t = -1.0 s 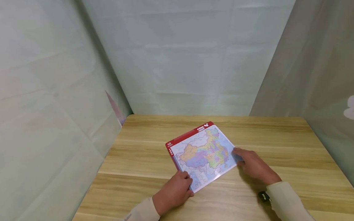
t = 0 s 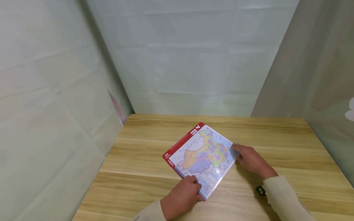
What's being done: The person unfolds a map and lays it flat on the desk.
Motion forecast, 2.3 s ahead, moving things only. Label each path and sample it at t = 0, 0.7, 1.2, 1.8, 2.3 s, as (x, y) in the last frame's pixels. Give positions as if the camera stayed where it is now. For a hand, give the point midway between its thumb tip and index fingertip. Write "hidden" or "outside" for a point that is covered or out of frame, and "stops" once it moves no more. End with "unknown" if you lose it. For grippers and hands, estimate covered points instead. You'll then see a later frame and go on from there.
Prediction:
left hand: (196, 196) (167, 155) (166, 156) stops
right hand: (228, 153) (210, 172) (198, 185) (196, 189) (196, 189)

